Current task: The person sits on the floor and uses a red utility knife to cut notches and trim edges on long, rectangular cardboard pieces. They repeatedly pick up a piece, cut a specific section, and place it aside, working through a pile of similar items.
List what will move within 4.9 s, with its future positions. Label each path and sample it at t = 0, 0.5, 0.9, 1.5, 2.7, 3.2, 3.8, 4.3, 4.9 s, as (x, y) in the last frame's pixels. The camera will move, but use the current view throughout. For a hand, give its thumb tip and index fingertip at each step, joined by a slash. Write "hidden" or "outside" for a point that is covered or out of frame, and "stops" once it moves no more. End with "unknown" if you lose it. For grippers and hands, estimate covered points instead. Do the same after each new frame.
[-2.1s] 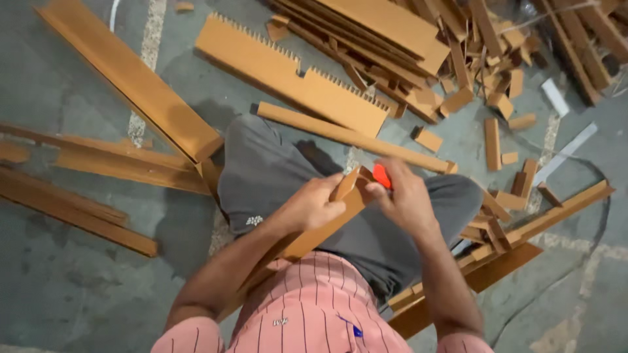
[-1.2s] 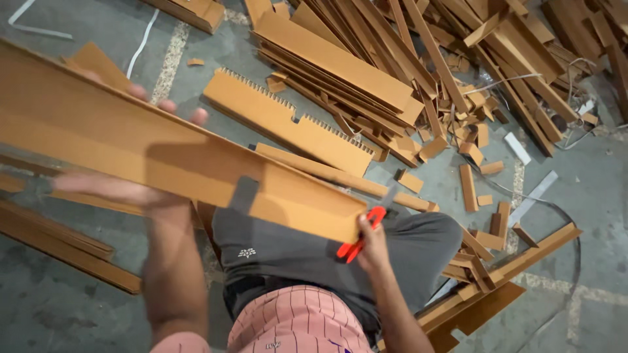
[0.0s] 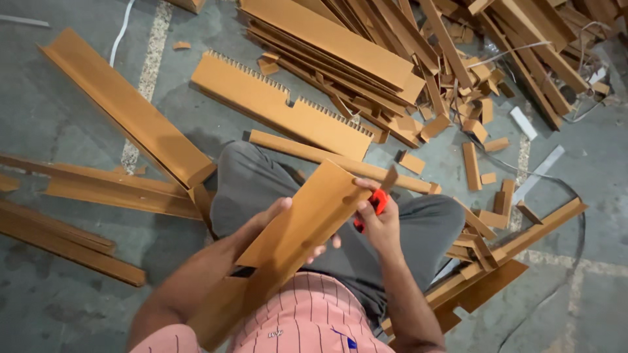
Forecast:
red utility knife: (376, 202) (359, 214) (358, 212) (359, 217) (348, 218) (350, 214) (395, 157) (346, 215) (365, 198)
notched cardboard angle piece: (275, 253) (276, 254) (278, 252) (281, 252) (270, 256) (273, 256) (268, 248) (270, 254) (262, 227)
left hand: (288, 209)/(331, 228) (279, 203)/(326, 220) (281, 202)/(328, 222) (287, 204)/(334, 223) (273, 206)/(325, 223) (277, 207)/(330, 224) (268, 203)/(323, 218) (273, 205)/(327, 222) (259, 155)/(315, 171)
right hand: (360, 203)/(359, 185) (357, 218)/(360, 208) (351, 215)/(358, 206) (353, 220)/(361, 209) (341, 224)/(354, 217) (343, 220)/(357, 211) (393, 161)/(397, 156) (340, 223)/(354, 216) (346, 202)/(350, 199)

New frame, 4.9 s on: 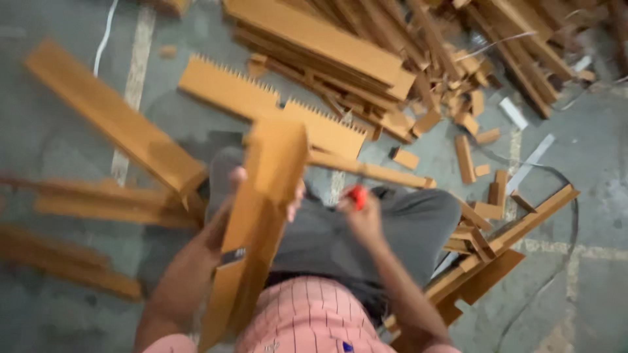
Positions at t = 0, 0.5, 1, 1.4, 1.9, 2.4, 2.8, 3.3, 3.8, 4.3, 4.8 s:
red utility knife: (359, 196) (349, 209) (400, 190) outside (361, 151) (348, 177) (354, 173) (389, 161) (419, 161) (414, 160) (414, 159)
notched cardboard angle piece: (255, 230) (315, 129) (413, 119) (589, 0) hidden hidden hidden hidden hidden hidden outside
notched cardboard angle template: (348, 166) (348, 166) (348, 166) (353, 167) (324, 160) (308, 158) (317, 144) (318, 90) (425, 61) (404, 69) (406, 74)
long cardboard angle piece: (316, 39) (316, 39) (316, 39) (316, 39) (316, 39) (316, 39) (316, 39) (316, 39) (317, 28) (314, 42) (313, 58)
left hand: (249, 158)/(307, 172) (276, 75)/(282, 55) (275, 162)/(272, 157) (277, 162)/(274, 159) (273, 155)/(272, 152) (275, 135)/(274, 132) (278, 154)/(275, 146) (291, 69)/(298, 55) (321, 50)/(318, 26) (305, 53)/(308, 23) (299, 50)/(297, 46)
right hand: (340, 201)/(344, 198) (333, 209)/(334, 196) (386, 183)/(388, 178) outside (365, 158)/(364, 146) (350, 185)/(351, 175) (358, 174)/(355, 170) (385, 160)/(386, 153) (410, 150)/(413, 153) stops

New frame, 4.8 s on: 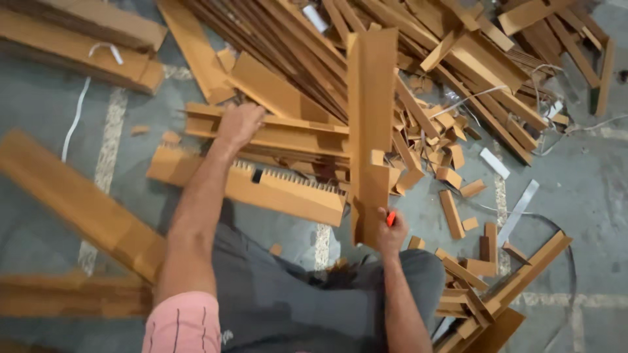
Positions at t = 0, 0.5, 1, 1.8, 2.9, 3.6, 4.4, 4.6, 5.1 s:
red utility knife: (391, 218) (379, 214) (373, 232) (393, 197) (380, 203) (375, 199) (369, 190) (371, 192) (347, 230)
notched cardboard angle template: (371, 137) (335, 108) (285, 218) (276, 192) (276, 191) (269, 188) (273, 184) (272, 182) (275, 193)
long cardboard angle piece: (275, 129) (269, 162) (277, 179) (278, 186) (278, 186) (271, 183) (274, 181) (273, 178) (279, 186)
left hand: (263, 120)/(260, 116) (241, 159)/(242, 154) (178, 162)/(186, 156) (185, 166)/(179, 167) (181, 171)/(178, 162) (180, 162)/(174, 166) (255, 184)/(247, 170) (260, 180)/(258, 172) (269, 183)/(271, 179)
right hand: (381, 209)/(385, 214) (371, 205)/(376, 203) (373, 233)/(363, 225) (377, 184)/(384, 174) (390, 184)/(383, 183) (381, 178)/(377, 182) (370, 174)/(371, 176) (373, 174)/(374, 174) (342, 225)/(351, 211)

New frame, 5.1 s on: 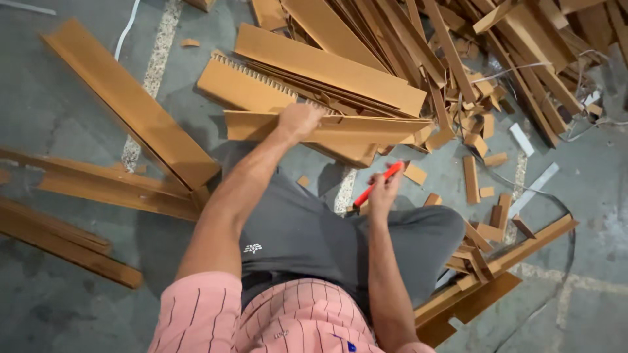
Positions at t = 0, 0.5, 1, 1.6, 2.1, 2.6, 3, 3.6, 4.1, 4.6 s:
red utility knife: (385, 178) (342, 142) (338, 136) (337, 132) (335, 120) (333, 151) (352, 169) (348, 147) (349, 141) (345, 119)
notched cardboard angle template: (326, 130) (336, 126) (337, 125) (337, 124) (337, 123) (333, 136) (330, 138) (336, 129) (337, 124) (334, 121)
long cardboard angle piece: (326, 127) (336, 124) (337, 122) (337, 122) (337, 121) (333, 133) (331, 135) (337, 126) (337, 121) (334, 119)
left hand: (319, 122)/(320, 119) (328, 122)/(327, 117) (329, 118)/(328, 116) (327, 112)/(327, 114) (328, 115)/(328, 117) (323, 125)/(321, 125) (315, 126)/(338, 117) (334, 121)/(335, 118) stops
right hand: (381, 173)/(392, 161) (339, 156)/(351, 141) (336, 149)/(345, 141) (337, 146)/(346, 146) (338, 138)/(342, 133) (333, 157)/(341, 158) (347, 177)/(357, 168) (343, 156)/(353, 154) (346, 151)/(355, 152) (346, 137)/(352, 131)

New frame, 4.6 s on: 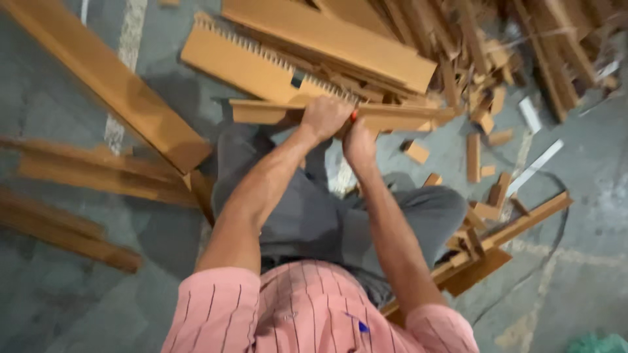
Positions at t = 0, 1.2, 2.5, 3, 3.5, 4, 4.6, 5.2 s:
red utility knife: (354, 116) (362, 225) (362, 225) (362, 225) (346, 198) (369, 195) (380, 225) (378, 250)
notched cardboard angle template: (341, 116) (333, 176) (349, 198) stops
long cardboard angle piece: (341, 113) (330, 152) (403, 182) (228, 116) (253, 118) (269, 182) (291, 283) (298, 289)
left hand: (345, 114)/(344, 114) (321, 185)/(327, 174) (351, 198)/(355, 188) (231, 142)/(231, 125) (225, 126)/(248, 115) (239, 195)/(260, 176) (337, 257)/(344, 221) (352, 246)/(347, 224)
right hand: (352, 131)/(358, 124) (340, 149)/(338, 148) (359, 196)/(359, 187) (413, 183)/(421, 175) (353, 195)/(355, 183) (364, 188)/(369, 176) (352, 214)/(351, 215) (368, 243)/(373, 228)

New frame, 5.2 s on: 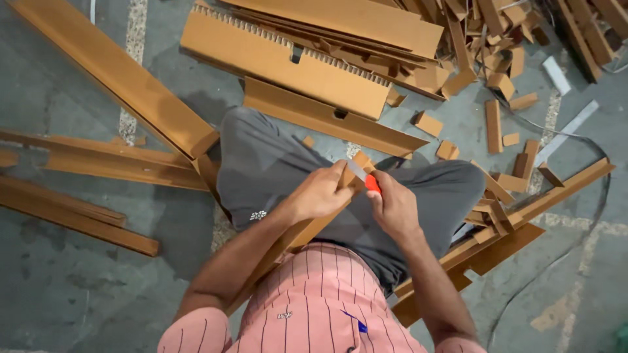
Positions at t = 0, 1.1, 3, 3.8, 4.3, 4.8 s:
red utility knife: (371, 182) (423, 115) hidden (395, 160) (391, 184) (387, 181)
long cardboard angle piece: (299, 233) (329, 230) (333, 230) (282, 191) (221, 116) (264, 175)
left hand: (351, 189)/(347, 170) (351, 223)/(351, 206) (358, 220)/(356, 203) (335, 149)/(327, 127) (145, 150)/(177, 80) (255, 140)/(296, 147)
right hand: (368, 188)/(375, 174) (427, 115)/(421, 113) (423, 123)/(416, 131) (382, 152)/(381, 153) (388, 164)/(387, 159) (380, 162)/(380, 143)

